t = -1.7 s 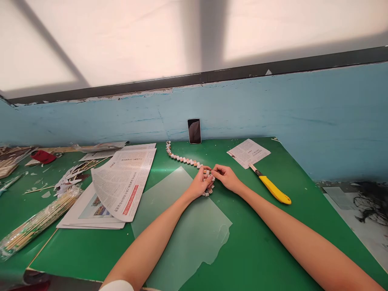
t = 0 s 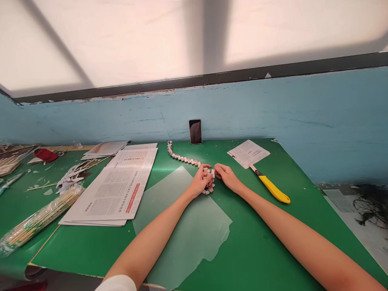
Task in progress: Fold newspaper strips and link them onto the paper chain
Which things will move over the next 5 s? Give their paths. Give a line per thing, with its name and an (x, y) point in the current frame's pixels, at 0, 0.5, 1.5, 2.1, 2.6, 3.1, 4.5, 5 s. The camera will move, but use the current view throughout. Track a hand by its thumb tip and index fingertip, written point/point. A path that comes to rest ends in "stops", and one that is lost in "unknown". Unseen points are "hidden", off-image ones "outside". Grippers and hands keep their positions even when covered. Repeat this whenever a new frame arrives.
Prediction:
folded paper chain: (194, 163) (194, 165) (189, 168) (188, 168) (189, 167) (188, 166) (201, 186) (201, 186)
newspaper piece with text: (249, 154) (249, 154) (249, 154) (249, 152) (248, 149) (227, 154) (214, 161) (213, 161)
left hand: (214, 174)/(212, 170) (217, 176)/(213, 170) (215, 176)/(214, 169) (212, 173)/(211, 168) (212, 172)/(210, 168) (204, 165)/(213, 172) (203, 165)/(201, 160) (202, 165)/(200, 160)
right hand: (214, 165)/(219, 175) (211, 171)/(214, 179) (213, 168)/(218, 176) (237, 151)/(236, 156) (235, 157)/(238, 154) (240, 151)/(233, 152) (228, 158)/(225, 158) (230, 156)/(228, 162)

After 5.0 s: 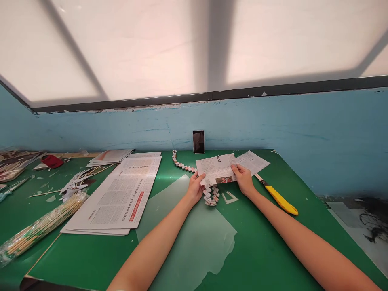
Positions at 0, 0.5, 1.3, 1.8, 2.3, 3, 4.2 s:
newspaper piece with text: (216, 169) (206, 161) (209, 162) (209, 163) (213, 169) (213, 172) (208, 175)
newspaper piece with yellow photo: (252, 162) (246, 161) (246, 159) (246, 161) (239, 148) (216, 172) (224, 170)
left hand: (206, 172)/(204, 169) (199, 169)/(198, 169) (196, 169)/(198, 166) (197, 169)/(199, 166) (201, 170)/(202, 167) (210, 174)/(207, 168) (206, 171)/(208, 170)
right hand: (233, 165)/(230, 170) (233, 169)/(239, 163) (237, 174)/(237, 162) (241, 174)/(240, 164) (243, 155)/(243, 146) (223, 171)/(223, 163) (225, 168)/(226, 164)

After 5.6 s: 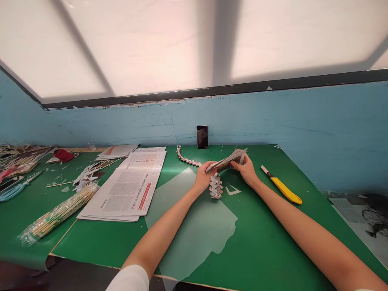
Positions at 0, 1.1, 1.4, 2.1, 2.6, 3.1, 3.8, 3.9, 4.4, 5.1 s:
folded paper chain: (214, 183) (214, 183) (214, 183) (214, 183) (214, 183) (210, 167) (205, 154) stops
newspaper piece with text: (226, 162) (233, 155) (236, 155) (232, 154) hidden hidden hidden hidden hidden hidden
newspaper piece with yellow photo: (227, 160) (233, 158) (236, 157) (233, 157) (233, 156) (236, 154) (245, 149) (246, 148) (212, 168) (215, 185)
translucent plastic sheet: (190, 221) (190, 221) (190, 221) (190, 221) (190, 221) (190, 221) (190, 221) (191, 215) (187, 239) (185, 234)
left hand: (218, 168)/(218, 164) (226, 156)/(221, 151) (232, 158)/(227, 150) (228, 155)/(224, 153) (203, 168)/(199, 163) (229, 187)/(224, 189) (238, 196)/(237, 191) (232, 216)/(228, 202) outside/(215, 243) (206, 270)/(226, 234)
right hand: (232, 161)/(235, 151) (257, 150)/(251, 153) (256, 151)/(250, 152) (246, 153)/(240, 153) (245, 153)/(240, 155) (248, 152)/(244, 155) (257, 150)/(251, 152) (258, 149)/(251, 151) (226, 159)/(228, 167) (222, 171)/(226, 177)

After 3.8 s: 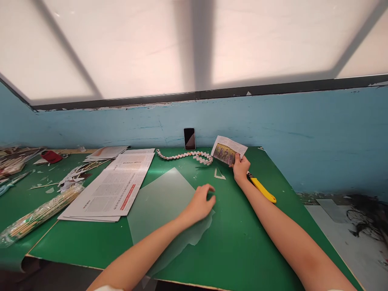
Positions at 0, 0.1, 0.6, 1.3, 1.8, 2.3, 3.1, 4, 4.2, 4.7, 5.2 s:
newspaper piece with text: hidden hidden hidden hidden hidden (200, 175) (191, 194) stops
newspaper piece with yellow photo: (228, 151) (229, 151) (193, 169) (198, 186) (199, 187) (197, 190) hidden hidden hidden hidden hidden
translucent plastic sheet: (170, 214) (170, 215) (166, 239) (162, 234) (163, 223) (175, 218) hidden (174, 220) stops
left hand: (216, 196)/(216, 192) (208, 216)/(207, 202) (192, 290)/(191, 242) (179, 268)/(199, 233) (176, 260)/(193, 225) (200, 246)/(208, 227) unknown
right hand: (238, 152)/(234, 154) (238, 152)/(234, 153) (206, 161)/(208, 168) (205, 173)/(209, 178) (205, 174)/(210, 179) (202, 177)/(209, 182) (196, 198)/(191, 192) (196, 204)/(189, 193) (196, 203)/(189, 194) (185, 197)/(181, 182) (183, 189)/(184, 178)

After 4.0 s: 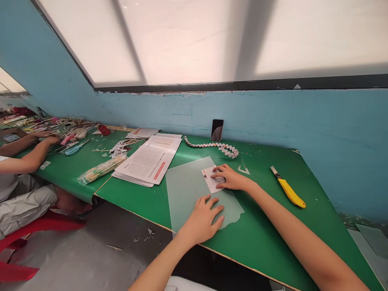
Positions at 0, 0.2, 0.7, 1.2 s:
left hand: (223, 218)/(225, 208) (211, 188)/(215, 183) (209, 185)/(210, 173) (210, 185)/(210, 173)
right hand: (216, 187)/(211, 178) (216, 187)/(211, 178) (208, 179)/(205, 166) (206, 173)/(207, 163)

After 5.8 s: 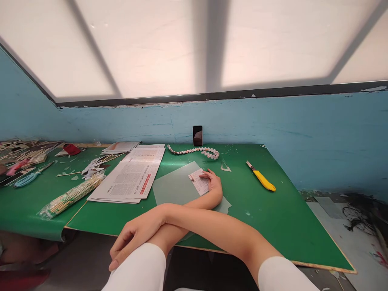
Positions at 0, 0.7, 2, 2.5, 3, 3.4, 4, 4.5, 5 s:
newspaper piece with text: (199, 181) (201, 178) (208, 177) (198, 169) (198, 169) (201, 171) stops
translucent plastic sheet: (185, 192) (187, 200) (195, 183) (184, 177) stops
yellow utility knife: (261, 177) (261, 177) (261, 177) (256, 172) (223, 179) stops
left hand: (214, 184)/(214, 173) (200, 186)/(200, 176) (206, 174)/(204, 166) (192, 167)/(190, 161) (192, 167)/(190, 161) (197, 169)/(194, 162) stops
right hand: (120, 282)/(127, 274) (200, 178)/(201, 187) (218, 183)/(213, 174) (256, 175)/(265, 177) (225, 182)/(221, 180) (225, 183)/(221, 180) (221, 186)/(224, 187) (221, 185)/(223, 186) (221, 184)/(222, 184)

